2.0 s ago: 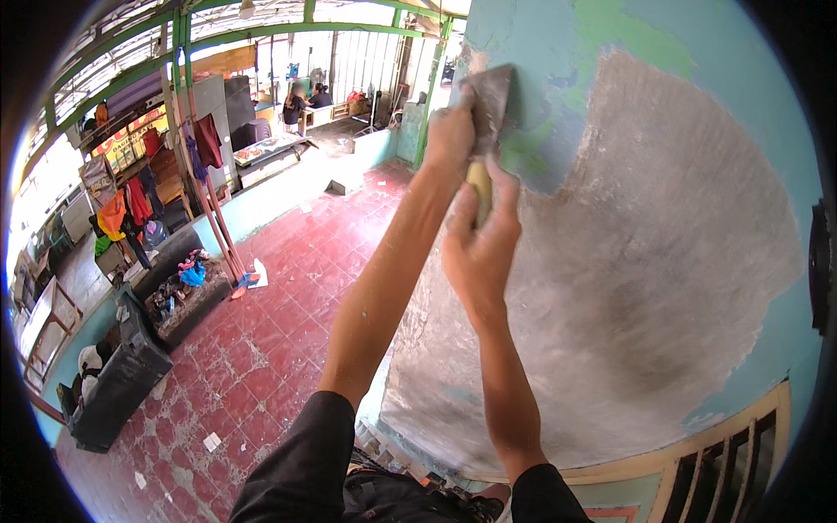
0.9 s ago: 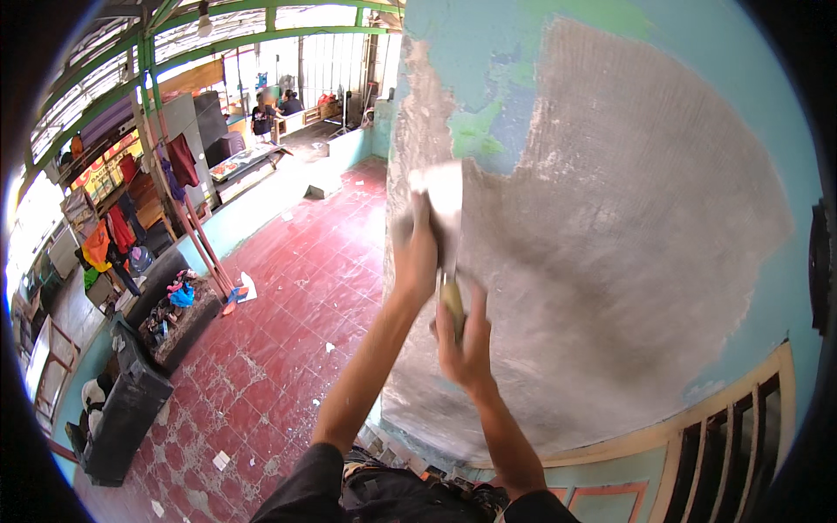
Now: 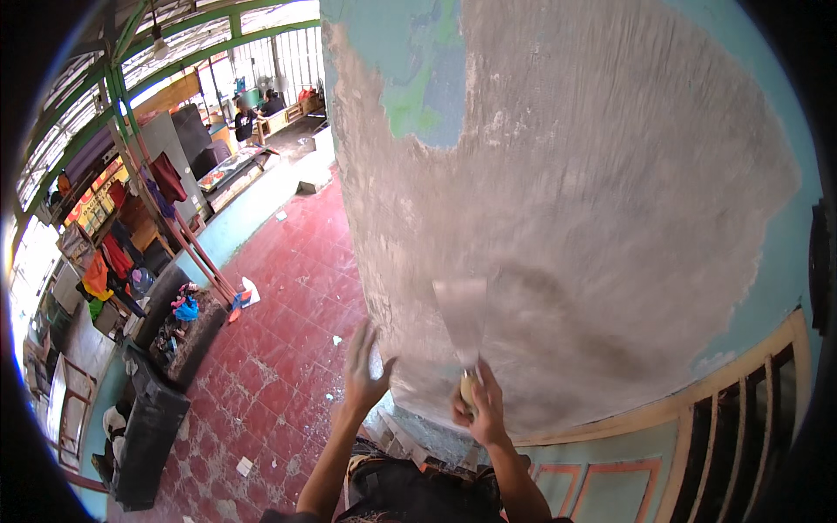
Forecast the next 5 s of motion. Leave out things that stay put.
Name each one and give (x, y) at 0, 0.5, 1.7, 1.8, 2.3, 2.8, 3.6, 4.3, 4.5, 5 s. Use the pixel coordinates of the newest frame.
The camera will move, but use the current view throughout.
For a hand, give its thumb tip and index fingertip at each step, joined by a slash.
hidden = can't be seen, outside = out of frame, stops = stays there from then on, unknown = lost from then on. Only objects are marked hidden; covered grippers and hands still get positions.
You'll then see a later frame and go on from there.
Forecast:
metal paint scraper with wooden handle: (466, 343) (433, 261) (413, 211) (414, 213) (411, 212) (415, 217) (408, 190) (424, 213) stops
left hand: (393, 360)/(375, 328) (444, 233)/(459, 201) (416, 190)/(420, 153) (418, 192)/(423, 154) (416, 191)/(421, 155) (423, 198)/(427, 162) (417, 170)/(421, 128) (431, 190)/(438, 153) (428, 178)/(431, 142) (428, 193)/(434, 152)
right hand: (473, 383)/(463, 357) (441, 307)/(436, 262) (401, 253)/(398, 243) (401, 255)/(398, 247) (397, 254)/(395, 245) (401, 260)/(401, 250) (395, 235)/(397, 224) (414, 255)/(414, 245) (405, 243)/(406, 235) (408, 253)/(408, 245)

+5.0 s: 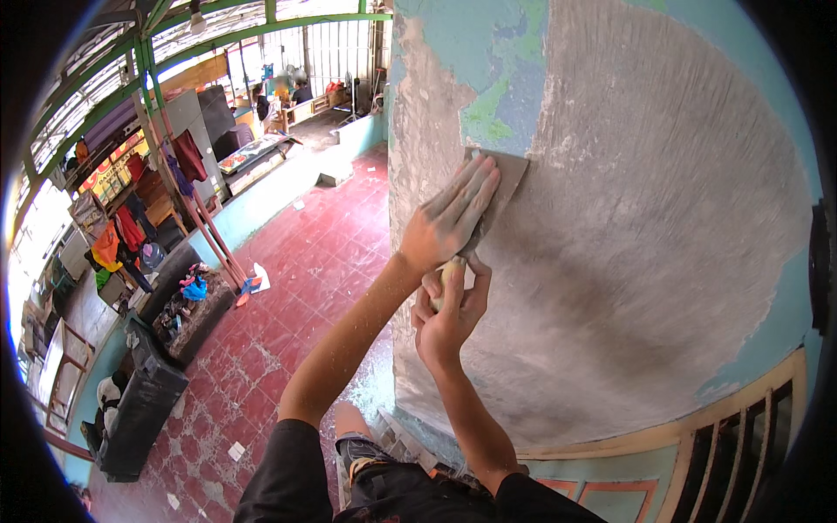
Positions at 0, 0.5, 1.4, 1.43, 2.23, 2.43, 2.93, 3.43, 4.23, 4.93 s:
metal paint scraper with wooden handle: (473, 224) (467, 176) (476, 226) (479, 237) (490, 246) (485, 229) (485, 187) (492, 240) stops
left hand: (479, 203)/(494, 165) (471, 158)/(486, 114) (486, 204)/(501, 163) (487, 215)/(502, 177) (493, 225)/(512, 188) (490, 209)/(507, 170) (491, 169)/(507, 128) (498, 211)/(517, 179) (496, 223)/(510, 187) (500, 220)/(517, 182)
right hand: (458, 262)/(455, 254) (456, 218)/(450, 212) (464, 263)/(460, 254) (465, 276)/(462, 266) (479, 282)/(474, 271) (473, 266)/(467, 261) (475, 226)/(469, 219) (478, 273)/(471, 270) (480, 280)/(476, 273) (485, 276)/(480, 270)

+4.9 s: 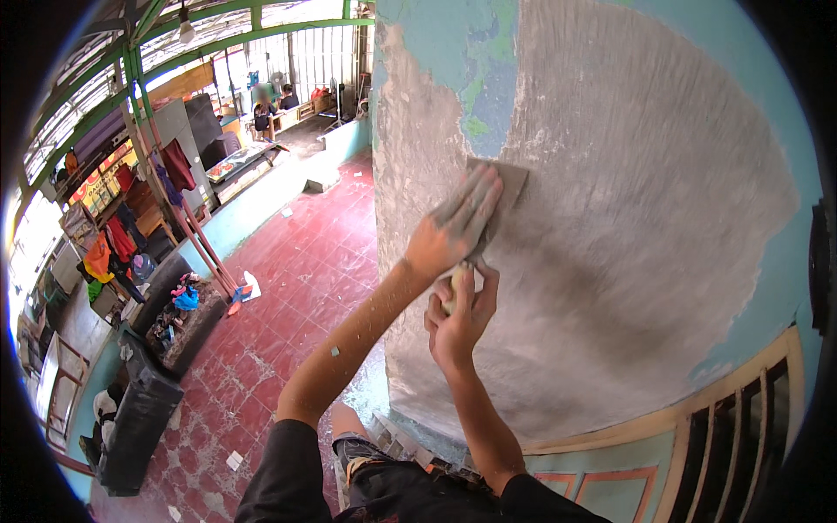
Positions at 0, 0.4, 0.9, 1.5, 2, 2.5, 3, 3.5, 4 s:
metal paint scraper with wooden handle: (477, 234) (463, 156) (476, 226) (488, 245) (483, 246) (468, 225) (478, 227) (466, 206) (474, 209)
left hand: (481, 214)/(496, 176) (466, 138)/(479, 94) (481, 205)/(494, 167) (495, 225)/(509, 189) (490, 221)/(502, 186) (479, 201)/(493, 166) (487, 206)/(497, 167) (474, 178)/(491, 139) (482, 186)/(494, 146)
right hand: (468, 267)/(464, 262) (458, 192)/(450, 191) (457, 264)/(459, 254) (483, 281)/(472, 263) (469, 284)/(465, 257) (446, 258)/(436, 245) (465, 257)/(454, 247) (446, 234)/(435, 234) (461, 239)/(449, 231)

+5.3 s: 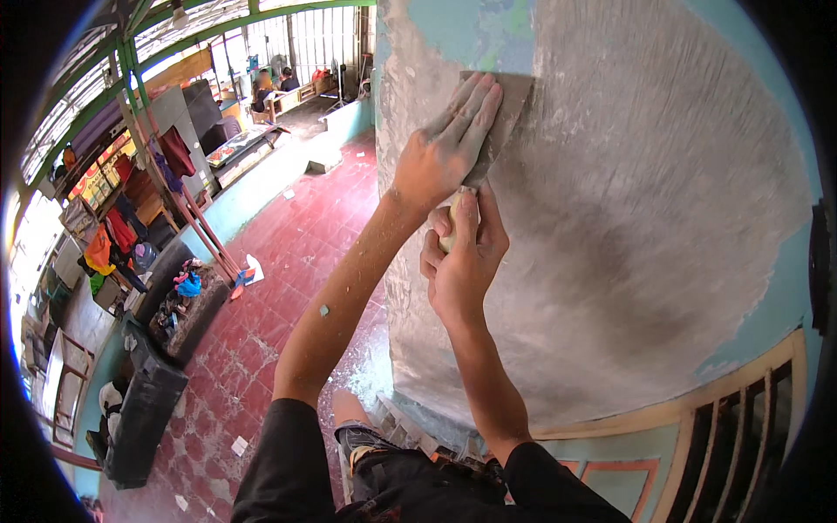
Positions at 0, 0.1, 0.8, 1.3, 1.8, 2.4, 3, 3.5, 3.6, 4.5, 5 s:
metal paint scraper with wooden handle: (479, 156) (482, 174) (481, 161) (480, 208) (485, 198) (491, 161) (507, 258) (496, 298) (503, 306) (521, 220) (510, 226)
left hand: (480, 141)/(493, 95) (486, 154)/(498, 109) (483, 143)/(496, 96) (483, 180)/(504, 143) (492, 180)/(510, 137) (488, 138)/(508, 95) (494, 242)/(508, 203) (492, 293)/(500, 284) (498, 293)/(510, 286) (512, 210)/(529, 162) (505, 201)/(520, 159)
right hand: (467, 196)/(449, 191) (472, 210)/(455, 207) (472, 200)/(454, 188) (465, 241)/(451, 230) (470, 234)/(457, 228) (479, 196)/(461, 189) (507, 299)/(495, 272) (490, 347)/(503, 330) (495, 351)/(490, 336) (510, 272)/(507, 234) (488, 278)/(499, 241)

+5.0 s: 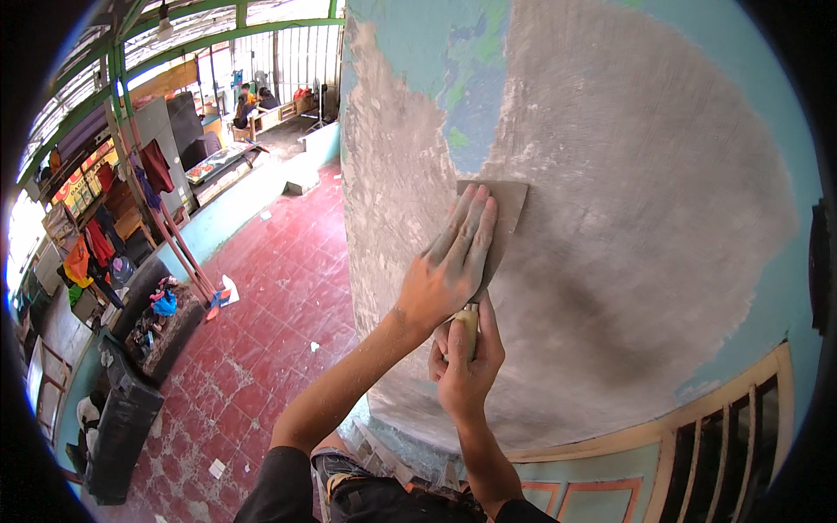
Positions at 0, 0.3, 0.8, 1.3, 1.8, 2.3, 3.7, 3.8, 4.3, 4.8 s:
metal paint scraper with wooden handle: (479, 267) (471, 260) (479, 259) (479, 249) (476, 258) (464, 212) (455, 258) (451, 255) (448, 241) (439, 227)
left hand: (474, 240)/(490, 197) (476, 229)/(488, 187) (475, 229)/(491, 186) (474, 223)/(491, 176) (473, 229)/(488, 185) (452, 191)/(473, 140) (449, 230)/(473, 186) (449, 229)/(470, 185) (442, 216)/(457, 170) (434, 204)/(454, 161)
right hand: (455, 321)/(468, 281) (443, 312)/(461, 271) (456, 305)/(471, 269) (450, 298)/(468, 262) (452, 307)/(471, 272) (441, 271)/(462, 235) (434, 308)/(455, 275) (433, 308)/(451, 275) (430, 292)/(452, 258) (423, 284)/(445, 251)

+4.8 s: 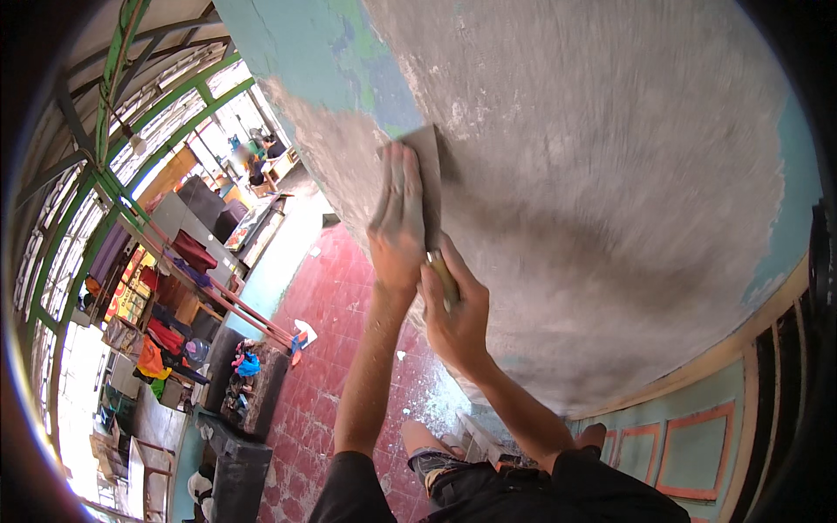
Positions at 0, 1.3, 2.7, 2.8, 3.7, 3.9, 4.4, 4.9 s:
metal paint scraper with wooden handle: (425, 216) (469, 243) (458, 214) (445, 197) (564, 397) (595, 383) (525, 386) (527, 417)
left hand: (414, 196)/(408, 152) (454, 225)/(450, 177) (440, 190)/(428, 137) (431, 175)/(416, 120) (417, 423)/(418, 419) (405, 430)/(411, 425) (531, 395)/(539, 389) (441, 363)/(443, 352)
right hand: (430, 274)/(443, 235) (464, 288)/(471, 253) (464, 271)/(473, 224) (454, 255)/(463, 206) (562, 407)/(566, 389) (587, 411)/(589, 413) (525, 412)/(522, 423) (538, 437)/(540, 445)

